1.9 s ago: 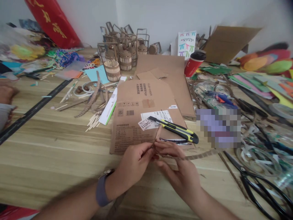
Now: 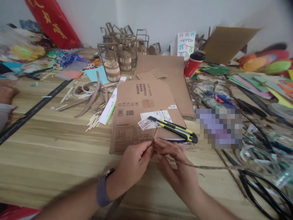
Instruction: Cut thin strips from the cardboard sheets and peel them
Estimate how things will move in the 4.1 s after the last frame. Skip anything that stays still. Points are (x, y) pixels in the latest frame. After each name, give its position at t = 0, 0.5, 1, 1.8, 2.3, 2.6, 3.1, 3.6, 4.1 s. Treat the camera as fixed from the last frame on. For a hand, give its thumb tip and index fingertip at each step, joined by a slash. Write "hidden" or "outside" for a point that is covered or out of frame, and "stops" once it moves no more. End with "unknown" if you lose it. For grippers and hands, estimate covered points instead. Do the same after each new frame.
thin brown paper liner strip: (211, 167) (221, 160) (216, 162) (221, 177) (221, 187) (221, 181) (214, 144) (213, 195) outside
thin corrugated cardboard strip: (116, 204) (117, 202) (115, 202) (113, 203) (110, 206) (109, 206) (113, 198) (124, 188) (121, 193)
left hand: (154, 147)/(159, 152) (154, 147)/(160, 150) (154, 148)/(160, 152) (155, 147)/(159, 151) (155, 147)/(159, 151) (153, 147)/(157, 153) (155, 145)/(154, 151) (154, 150)/(154, 156) (162, 161)/(159, 156)
right hand: (161, 153)/(159, 153) (164, 151)/(157, 146) (164, 152)/(161, 151) (163, 154)/(160, 153) (166, 156)/(164, 157) (169, 155)/(168, 157) (190, 137)/(194, 142) outside outside

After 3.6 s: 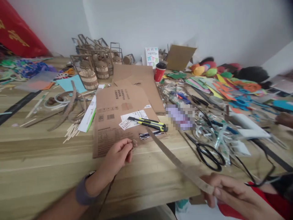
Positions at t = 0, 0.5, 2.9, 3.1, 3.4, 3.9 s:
thin brown paper liner strip: (179, 164) outside hidden hidden hidden hidden
thin corrugated cardboard strip: (111, 185) (109, 190) (126, 130) (126, 130) (121, 127) (128, 128)
large black scissors: (206, 153) (206, 153) (215, 156) (177, 153) (137, 149) (148, 138)
left hand: (134, 142)/(135, 149) (140, 149)/(140, 149) unknown
right hand: (212, 185)/(211, 201) outside (208, 154)/(203, 145) (165, 153)/(163, 144) (133, 147)/(133, 141) (131, 140)/(137, 134)

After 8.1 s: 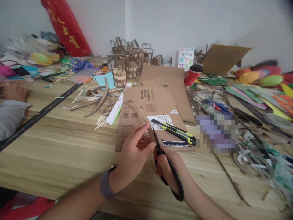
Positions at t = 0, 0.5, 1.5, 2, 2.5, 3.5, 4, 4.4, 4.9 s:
thin corrugated cardboard strip: (145, 118) (145, 118) (157, 123) (165, 151) (143, 125) (103, 100) stops
large black scissors: (165, 162) (165, 161) (211, 177) stops
yellow and black utility knife: (175, 132) (175, 132) (175, 132) (175, 132) (175, 132) (171, 127) (190, 123) (197, 129) (205, 125)
cardboard sheet with shipping label on one side: (151, 116) (151, 116) (151, 116) (151, 116) (151, 116) (151, 116) (151, 116) (153, 118) (178, 110)
left hand: (153, 142)/(151, 123) (152, 142)/(150, 123) (155, 148)/(150, 116) (142, 178)/(149, 156) (135, 149)/(143, 164) (147, 142)/(146, 139) (134, 134)/(130, 121) (127, 130)/(127, 122) (157, 156)/(158, 129)
right hand: (160, 154)/(155, 160) (157, 154)/(154, 160) (197, 160)/(189, 147) (187, 119)/(180, 122) (172, 121)/(160, 119) (175, 134)/(173, 127) (182, 125)/(184, 123) (187, 125)/(186, 125) unknown

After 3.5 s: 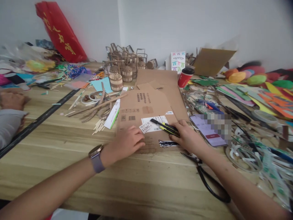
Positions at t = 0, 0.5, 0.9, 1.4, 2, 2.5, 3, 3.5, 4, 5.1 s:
yellow and black utility knife: (167, 128) (184, 123) (190, 129) (194, 123) (200, 114) (178, 108) (184, 115) stops
cardboard sheet with shipping label on one side: (146, 119) (146, 119) (150, 120) (172, 111) (106, 73) (135, 106) (144, 70) (154, 110) (152, 118) (153, 123)
left hand: (145, 144)/(144, 141) (132, 137)/(128, 124) (125, 133)/(125, 125) (155, 156)/(155, 131) (132, 120)/(128, 142) (133, 116)/(140, 133) (142, 92)/(148, 98) (166, 134)/(162, 137) unknown
right hand: (172, 134)/(169, 128) (178, 126)/(180, 123) (182, 125)/(181, 126) unknown

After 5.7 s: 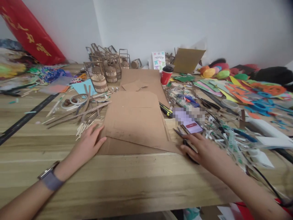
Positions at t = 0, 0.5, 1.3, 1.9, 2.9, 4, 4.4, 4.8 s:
large black scissors: (189, 148) (191, 155) stops
left hand: (106, 137)/(106, 127) (113, 148)/(113, 134) (110, 143)/(119, 138) (105, 148)/(117, 145) (104, 146)/(113, 144) stops
right hand: (183, 146)/(179, 140) (177, 141)/(167, 133) (166, 142)/(159, 135) (172, 141)/(165, 137) stops

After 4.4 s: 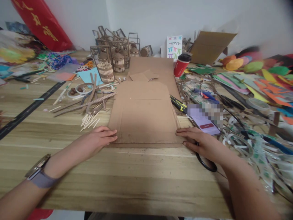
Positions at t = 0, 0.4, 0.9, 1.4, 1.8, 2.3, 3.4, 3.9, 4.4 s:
wide straight cardboard strip: (146, 137) (147, 138) (147, 138) (147, 138) (147, 138) (147, 138) (154, 138) stops
left hand: (108, 139)/(119, 139) (107, 140)/(119, 139) (108, 141)/(119, 140) (108, 141)/(118, 140) (109, 142)/(118, 140) (109, 142)/(118, 141) (146, 139)/(159, 142) (145, 139)/(159, 141) (143, 138)/(159, 143)
right hand: (184, 141)/(175, 135) (184, 142)/(176, 136) (184, 143)/(176, 138) (184, 142)/(176, 138) (184, 143)/(176, 138) (184, 143)/(176, 138) (184, 143)/(175, 137) (229, 120)/(223, 119) (291, 137)/(280, 137)

